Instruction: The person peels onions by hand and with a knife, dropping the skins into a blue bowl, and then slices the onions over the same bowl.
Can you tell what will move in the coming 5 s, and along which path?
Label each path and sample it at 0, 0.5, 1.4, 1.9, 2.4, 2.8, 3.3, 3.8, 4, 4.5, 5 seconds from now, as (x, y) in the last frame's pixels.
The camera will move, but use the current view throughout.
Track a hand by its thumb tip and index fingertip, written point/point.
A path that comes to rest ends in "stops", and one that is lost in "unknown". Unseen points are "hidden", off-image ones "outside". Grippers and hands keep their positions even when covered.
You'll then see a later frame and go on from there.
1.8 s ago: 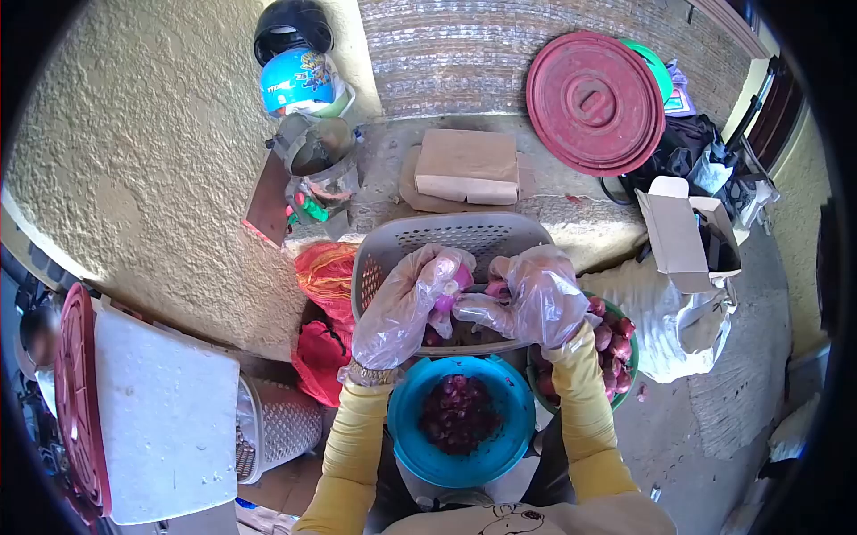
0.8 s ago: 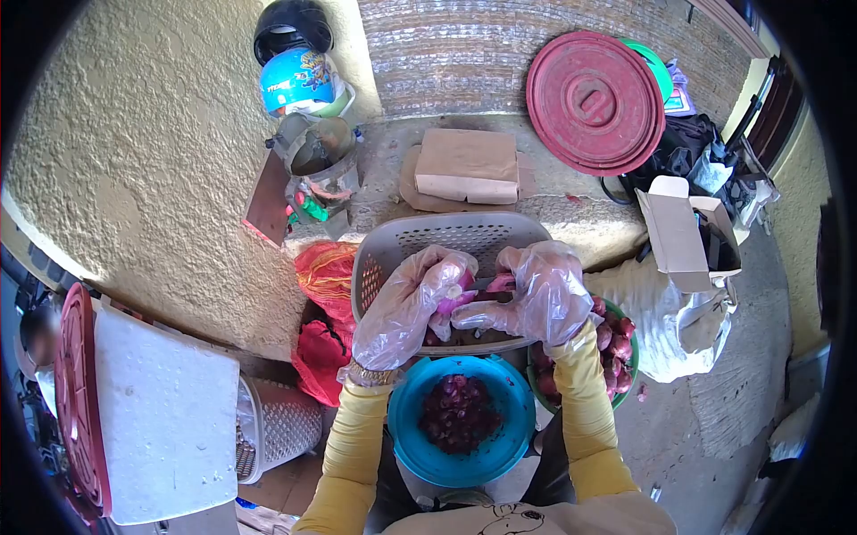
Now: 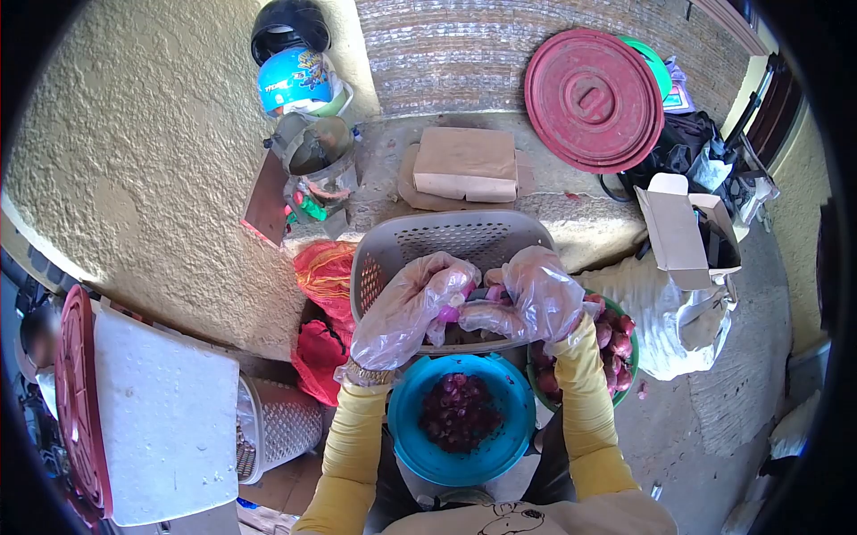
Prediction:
red onion: (454, 293) (456, 295) (452, 285) (451, 283) (452, 286) (456, 287) (454, 284) (454, 285) (454, 284) (453, 284) (450, 271)
left hand: (461, 268)/(471, 279) (455, 262)/(476, 284) (448, 256)/(462, 264) (457, 259)/(464, 261) (459, 259)/(465, 263) (458, 259)/(468, 266) (451, 255)/(466, 263) (457, 259)/(466, 264) (457, 259)/(465, 263) (461, 262)/(467, 265) (463, 266)/(463, 253)
right hand: (466, 323)/(497, 288) (468, 329)/(498, 288) (469, 320)/(503, 264) (468, 315)/(501, 268) (467, 307)/(498, 272) (474, 308)/(497, 282) (469, 313)/(510, 283) (472, 312)/(505, 261) (471, 315)/(504, 264) (469, 308)/(495, 278) (466, 309)/(485, 287)

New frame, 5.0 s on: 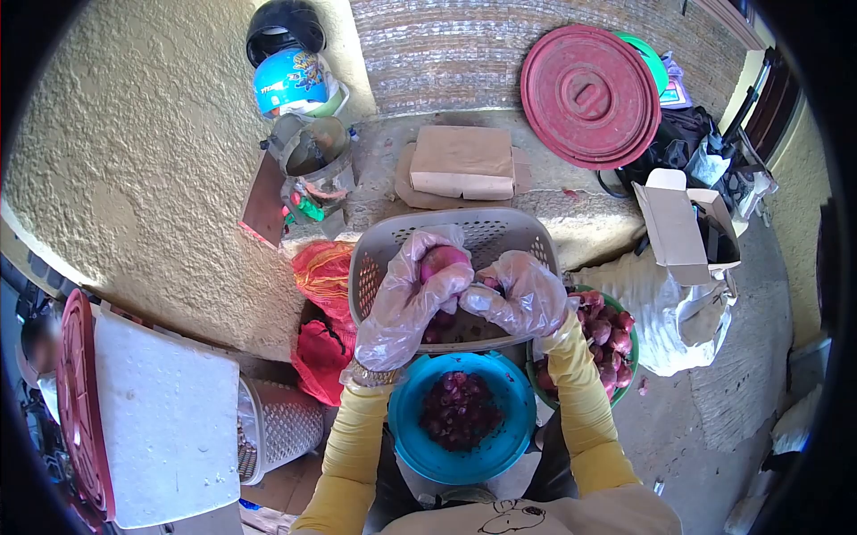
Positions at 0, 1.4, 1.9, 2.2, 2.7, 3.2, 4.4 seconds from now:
red onion: (445, 269) (449, 291) (450, 285) (441, 281) (439, 284) (450, 298) (451, 298)
small knife with pink handle: (485, 281) (485, 285) (483, 301) (484, 319) (481, 311) (486, 287) (489, 290)
left hand: (457, 264)/(458, 250) (429, 247)/(460, 267) (432, 250)/(461, 263) (419, 240)/(456, 262) (411, 239)/(456, 264) (435, 260)/(459, 278) (440, 260)/(469, 283)
right hand: (462, 306)/(481, 285) (467, 325)/(504, 276) (463, 332)/(487, 289) (466, 352)/(487, 298) (460, 343)/(487, 288) (467, 327)/(502, 281) (464, 331)/(507, 286)

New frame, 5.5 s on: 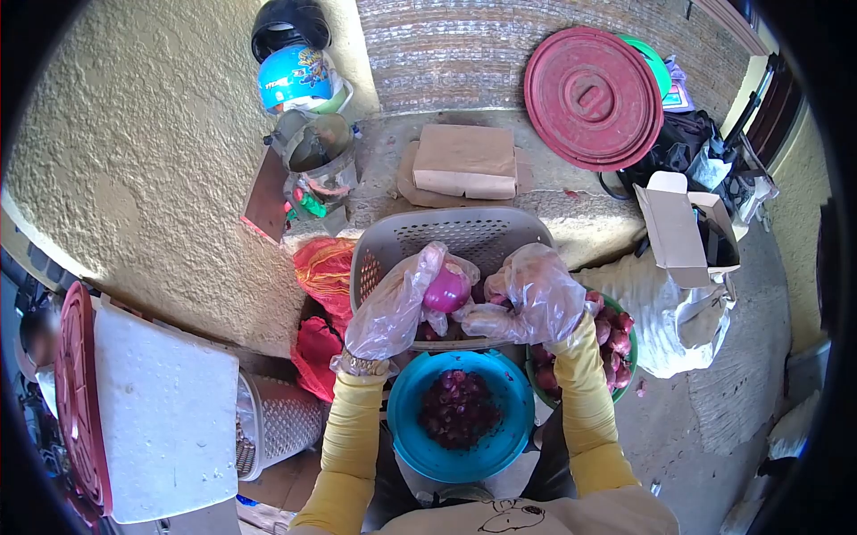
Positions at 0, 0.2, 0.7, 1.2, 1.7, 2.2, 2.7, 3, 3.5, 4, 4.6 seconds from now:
red onion: (446, 288) (441, 283) (439, 285) (435, 272) (444, 275) (444, 275) (445, 277) (445, 275) (438, 271) (446, 261) (447, 256)
small knife with pink handle: (487, 296) (478, 311) (486, 293) (486, 274) (484, 276) (485, 278) (483, 280) (483, 285) (505, 265) (491, 266) (489, 273)
left hand: (427, 245)/(458, 273) (422, 240)/(461, 266) (413, 236)/(453, 255) (388, 234)/(439, 243) (406, 237)/(453, 246) (414, 240)/(454, 248) (413, 242)/(455, 250) (414, 245)/(452, 247) (398, 229)/(445, 240) (414, 234)/(454, 233) (416, 232)/(459, 229)
right hand: (465, 330)/(498, 295) (464, 347)/(480, 305) (462, 327)/(504, 288) (452, 316)/(500, 278) (458, 312)/(505, 269) (457, 318)/(502, 275) (455, 317)/(503, 284) (459, 311)/(501, 285) (477, 291)/(511, 276) (462, 298)/(513, 263) (466, 286)/(504, 260)

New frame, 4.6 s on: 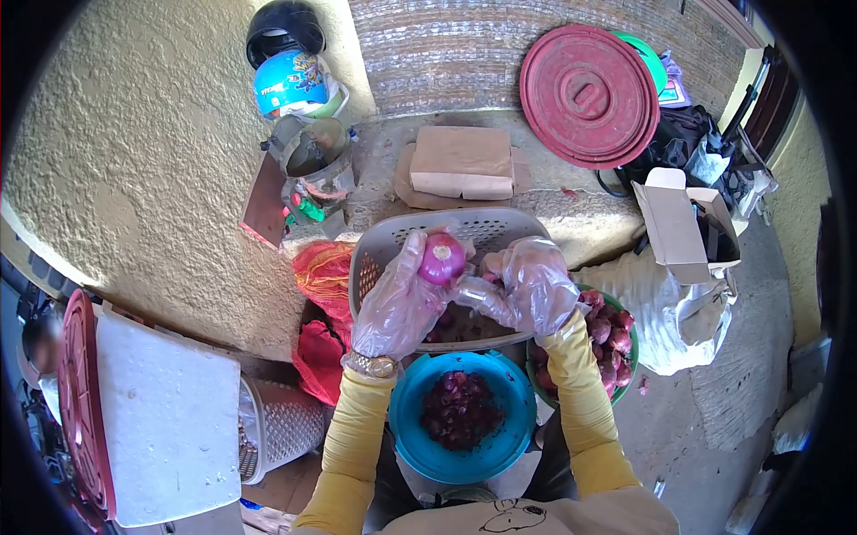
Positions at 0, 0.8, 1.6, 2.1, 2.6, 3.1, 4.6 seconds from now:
left hand: (409, 235)/(453, 231) (401, 248)/(428, 219) (412, 258)/(434, 225) (415, 263)/(436, 227) (415, 265)/(436, 227) (423, 268)/(440, 230) (423, 266)/(438, 232)
right hand: (460, 288)/(498, 261) (443, 300)/(501, 279) (445, 295)/(498, 269) (459, 296)/(491, 265) (459, 304)/(497, 259) (460, 294)/(499, 256) (454, 300)/(502, 278)

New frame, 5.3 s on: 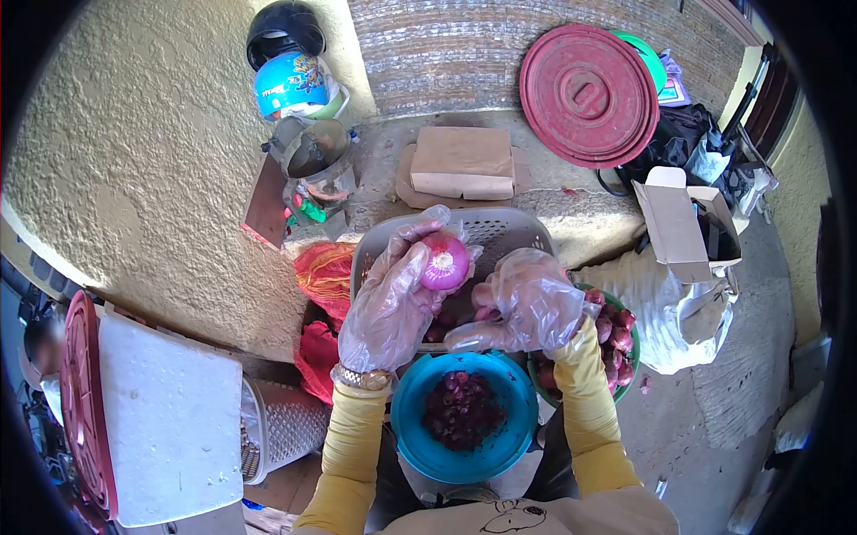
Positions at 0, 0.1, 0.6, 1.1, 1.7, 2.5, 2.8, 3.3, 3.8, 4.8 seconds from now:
red onion: (445, 261) (442, 259) (433, 257) (445, 263) (418, 258) (404, 296) (414, 298) (441, 302) stops
small knife with pink handle: (478, 316) (473, 331) (463, 316) (493, 274) (487, 325) (467, 387) (462, 320) (471, 307) stops
left hand: (415, 249)/(437, 221) (413, 247)/(437, 219) (395, 239)/(431, 219) (418, 253)/(442, 223) (387, 244)/(413, 219) (373, 290)/(399, 266) (388, 293)/(414, 267) (424, 298)/(440, 272) (429, 301)/(440, 273) (421, 298)/(440, 274)
right hand: (453, 352)/(494, 304) (460, 372)/(488, 316) (443, 358)/(466, 301) (457, 310)/(513, 278) (459, 350)/(488, 316) (470, 399)/(476, 389) (448, 336)/(460, 328) (443, 328)/(470, 302) (446, 324)/(478, 310) (448, 324)/(466, 299)

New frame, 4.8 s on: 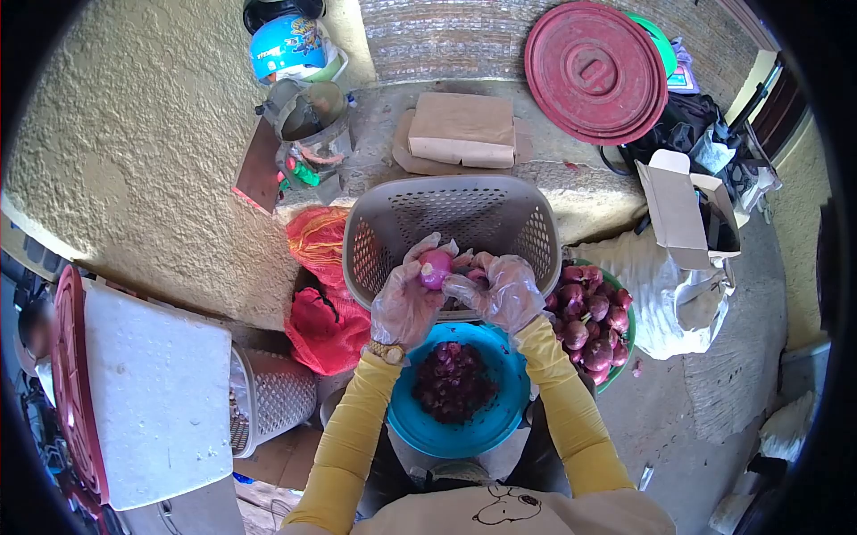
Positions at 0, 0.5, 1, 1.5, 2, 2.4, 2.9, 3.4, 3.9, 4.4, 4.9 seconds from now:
red onion: (434, 269) (437, 269) (439, 270) (439, 269) (439, 269) (440, 270) (439, 270) (424, 260) (420, 261) (412, 256) (401, 265)
small knife with pink handle: (470, 273) (471, 274) (474, 275) (473, 278) (473, 277) (474, 278) (474, 279) (468, 303) (472, 287) (461, 330) (469, 249)
left hand: (417, 263)/(436, 238) (424, 267)/(439, 238) (425, 269)/(438, 240) (425, 266)/(439, 237) (426, 267)/(440, 238) (426, 269)/(442, 240) (426, 270)/(440, 239) (395, 247)/(426, 232) (389, 246)/(430, 240) (376, 244)/(414, 230) (362, 246)/(410, 232)
right hand: (444, 290)/(463, 266) (445, 292)/(469, 269) (448, 288)/(474, 274) (448, 296)/(478, 277) (445, 295)/(478, 274) (449, 294)/(478, 279) (450, 297)/(482, 278) (447, 334)/(474, 299) (448, 311)/(468, 295) (461, 349)/(472, 337) (467, 268)/(468, 265)

